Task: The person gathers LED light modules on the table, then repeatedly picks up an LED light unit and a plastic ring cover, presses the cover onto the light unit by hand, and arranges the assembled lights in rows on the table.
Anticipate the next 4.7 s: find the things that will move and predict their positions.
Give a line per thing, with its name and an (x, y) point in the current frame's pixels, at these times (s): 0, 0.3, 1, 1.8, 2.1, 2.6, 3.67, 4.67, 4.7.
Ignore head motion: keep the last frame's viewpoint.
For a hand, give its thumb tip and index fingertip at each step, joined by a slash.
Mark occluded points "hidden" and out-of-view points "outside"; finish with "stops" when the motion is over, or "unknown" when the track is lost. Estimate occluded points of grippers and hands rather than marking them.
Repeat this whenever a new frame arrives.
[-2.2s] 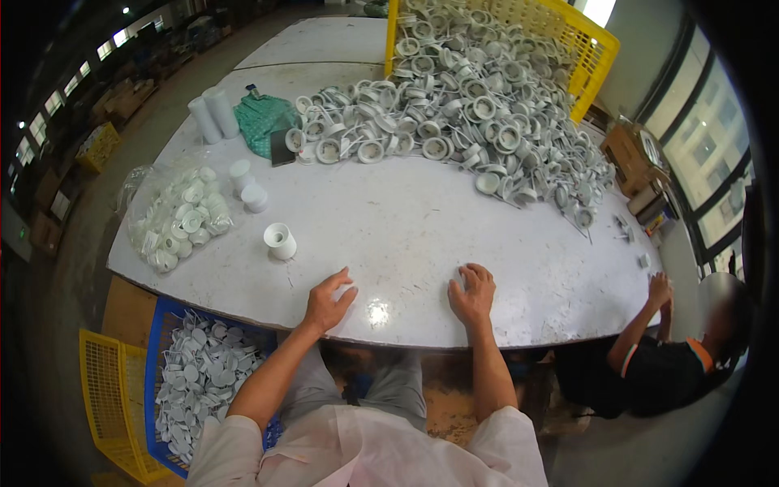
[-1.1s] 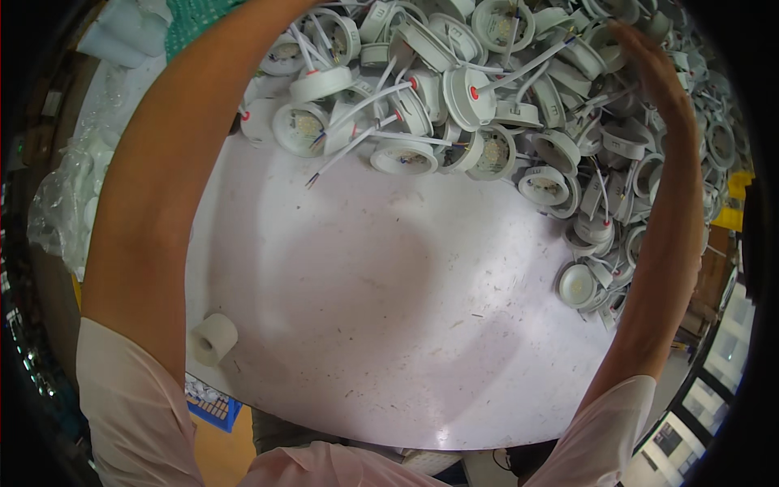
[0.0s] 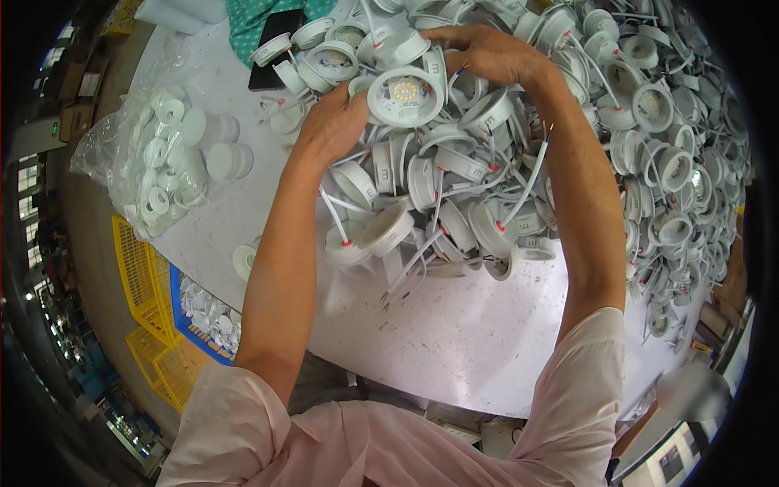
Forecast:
bunch of white wired LED modules: (426, 170) (422, 200) (444, 243) (394, 313) (391, 255) (393, 265) stops
round white LED light unit: hidden hidden hidden (295, 294) hidden hidden (327, 355) (332, 369) (332, 368)
left hand: (368, 87)/(367, 87) (346, 118)/(352, 114) (313, 101)/(327, 101) (328, 336)/(324, 331) (303, 320)/(297, 312) (312, 269)/(301, 254) (303, 359)/(314, 363) (328, 393)/(331, 377) (328, 392)/(331, 376)
right hand: (442, 69)/(426, 37) (424, 109)/(407, 72) (579, 191)/(601, 142) (560, 231)/(575, 220) (522, 236)/(540, 209) (484, 356)/(499, 347) (335, 376)/(335, 356) (340, 373)/(342, 360) (340, 373)/(342, 360)

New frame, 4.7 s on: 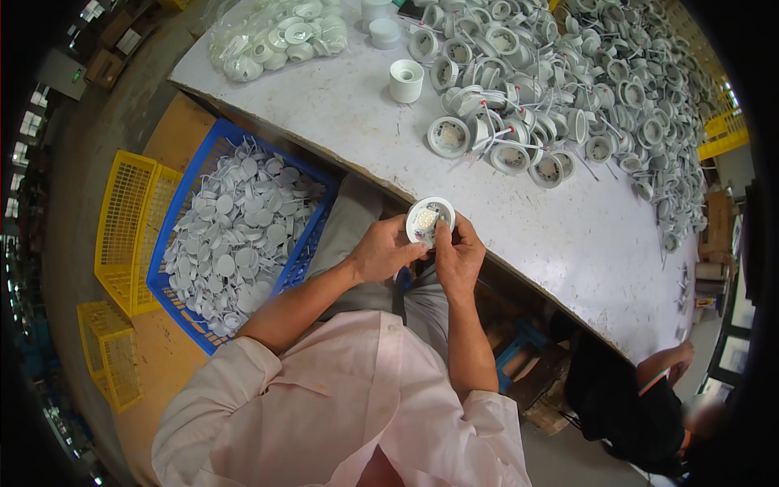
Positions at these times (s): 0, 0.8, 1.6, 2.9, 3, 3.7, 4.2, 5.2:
round white LED light unit: (430, 222) (375, 199) (369, 198) (404, 223) (404, 224) (403, 225) (422, 225) (626, 242)
white plastic ring cover: hidden (403, 71) (408, 71) (404, 222) (405, 223) (404, 225) (423, 226) hidden
left hand: (426, 248)/(428, 231) (372, 219)/(378, 212) (368, 216)/(374, 211) (396, 233)/(401, 224) (395, 232)/(400, 222) (395, 233)/(401, 228) (418, 238)/(422, 232) (413, 108)/(387, 59)
right hand: (441, 224)/(443, 210) (433, 109)/(443, 92) (408, 87)/(424, 64) (421, 223)/(424, 207) (418, 223)/(421, 211) (418, 224)/(424, 217) (413, 251)/(440, 206) (631, 234)/(639, 245)

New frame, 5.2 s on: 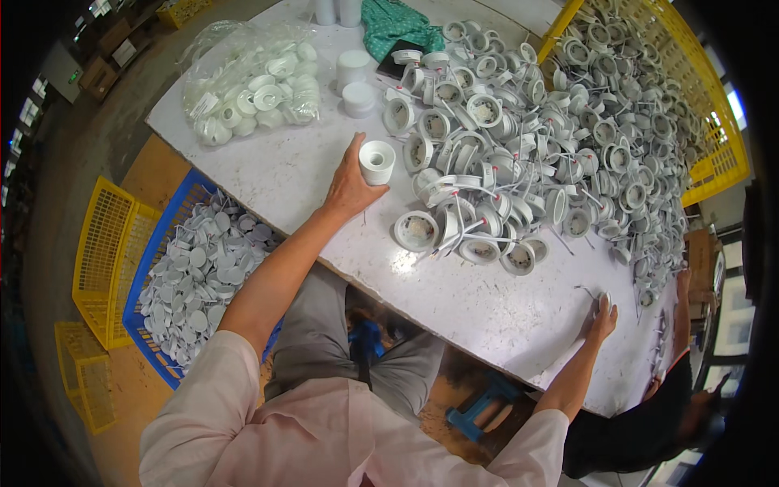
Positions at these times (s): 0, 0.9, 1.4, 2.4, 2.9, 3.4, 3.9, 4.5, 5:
stack of white plastic ring covers: (376, 162) (388, 274) (447, 290) stops
round white LED light unit: (428, 184) (428, 184) (428, 184) (439, 183) (368, 131) (372, 288) (390, 348) (384, 355) (383, 359)
white plastic ring cover: hidden (392, 264) (455, 282) (481, 279) (502, 289) (503, 354) (398, 366) (409, 377) (402, 382)
left hand: (385, 187)/(360, 133) (395, 287)/(385, 241) (447, 302)/(444, 255) (437, 197)/(428, 178) (372, 154)/(371, 140) (353, 293)/(356, 286) (374, 359)/(387, 329) (376, 360)/(396, 332) (388, 357)/(390, 339)
right hand: (605, 298)/(613, 305) (496, 317)/(505, 304) (443, 305)/(475, 272) (464, 296)/(500, 271) (502, 291)/(510, 276) (510, 341)/(499, 344) (405, 355)/(400, 355) (417, 365)/(410, 365) (411, 373)/(405, 371)

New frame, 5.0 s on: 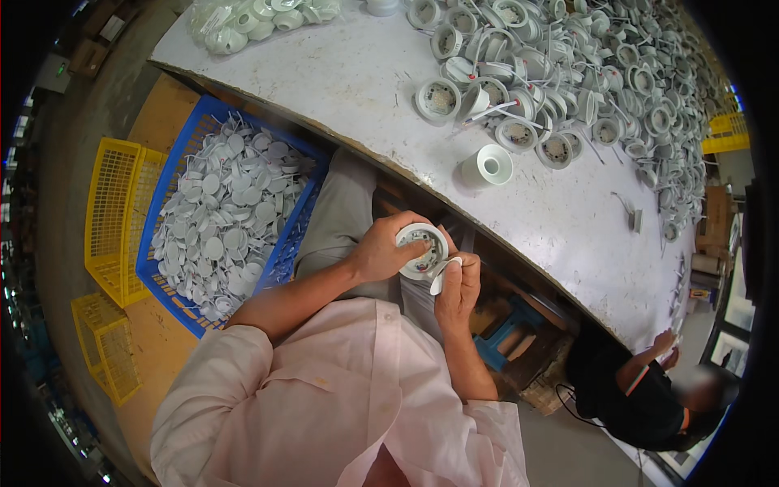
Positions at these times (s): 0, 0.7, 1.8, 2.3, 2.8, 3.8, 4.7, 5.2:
round white LED light unit: (421, 251) (422, 253) (432, 238) (429, 238) (428, 241) (438, 241) (521, 237) (634, 246)
white plastic ring cover: (444, 275) (436, 273) (434, 244) (429, 237) (429, 240) (438, 241) (527, 238) (637, 246)
left hand: (427, 247)/(428, 229) (426, 252)/(426, 232) (421, 256)/(432, 213) (425, 254)/(429, 214) (416, 248)/(430, 213) (426, 252)/(432, 250) (462, 254)/(465, 249) (415, 252)/(420, 247)
right hand: (455, 263)/(447, 263) (446, 264)/(442, 261) (442, 241)/(453, 221) (439, 238)/(449, 218) (437, 241)/(443, 229) (450, 240)/(455, 232) (485, 258)/(522, 223) (620, 240)/(634, 250)

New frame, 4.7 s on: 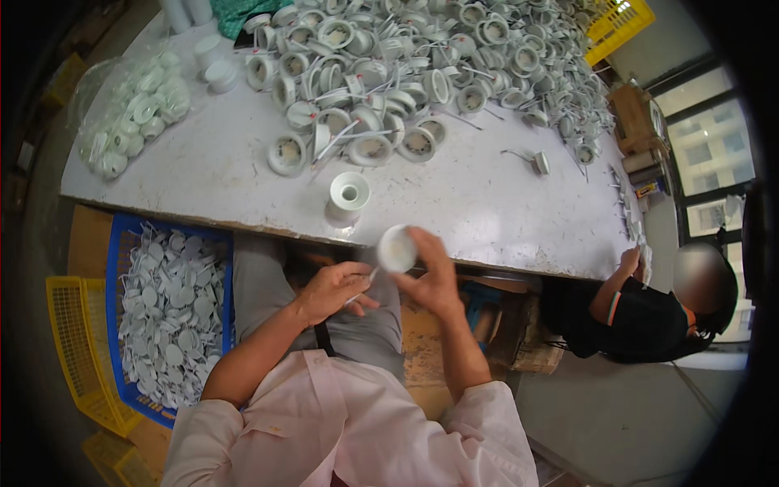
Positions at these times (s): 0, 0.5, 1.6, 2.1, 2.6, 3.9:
round white LED light unit: (397, 248) (546, 192) stops
white plastic ring cover: (397, 248) (548, 191) stops
round white LED light unit: (365, 121) (365, 121) (365, 121) (365, 121) (364, 114) (355, 256)
left hand: (366, 281)/(373, 275) (330, 295)/(335, 288) (341, 300)/(345, 293) (332, 302)/(337, 292) (324, 297)/(329, 287) (341, 261)/(375, 259)
right hand: (392, 275)/(410, 229) (535, 192)/(555, 193) (445, 166)/(446, 161) (388, 152)/(399, 145) (356, 139)/(347, 128) (358, 306)/(353, 304)

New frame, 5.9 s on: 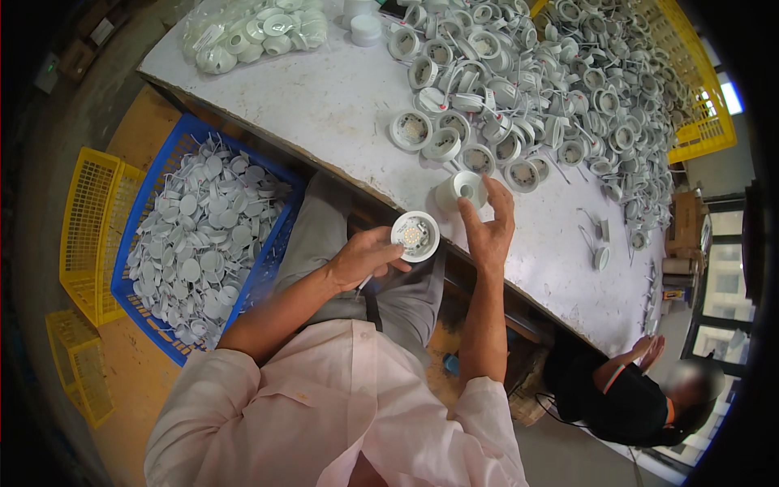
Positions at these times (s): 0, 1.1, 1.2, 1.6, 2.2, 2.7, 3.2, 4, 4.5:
round white LED light unit: (415, 236) (418, 236) (418, 237) (421, 240) (419, 243) (420, 246) (425, 250) (586, 283) (595, 277)
white plastic ring cover: (469, 189) (423, 235) (422, 237) (422, 241) (421, 244) (422, 247) (430, 251) (591, 284) (600, 277)
left hand: (399, 247)/(408, 241) (404, 244)/(410, 241) (405, 244)/(410, 242) (409, 246)/(413, 246) (406, 247)/(409, 241) (411, 252)/(411, 248) (415, 261)/(419, 257) (414, 273)/(417, 268) (401, 272)/(405, 267)
right hand: (458, 205)/(486, 177) (415, 259)/(437, 217) (413, 262)/(437, 218) (421, 264)/(445, 222) (430, 246)/(434, 233) (434, 248)/(437, 236) (410, 275)/(449, 233) (580, 278)/(592, 288) (583, 258)/(592, 261)

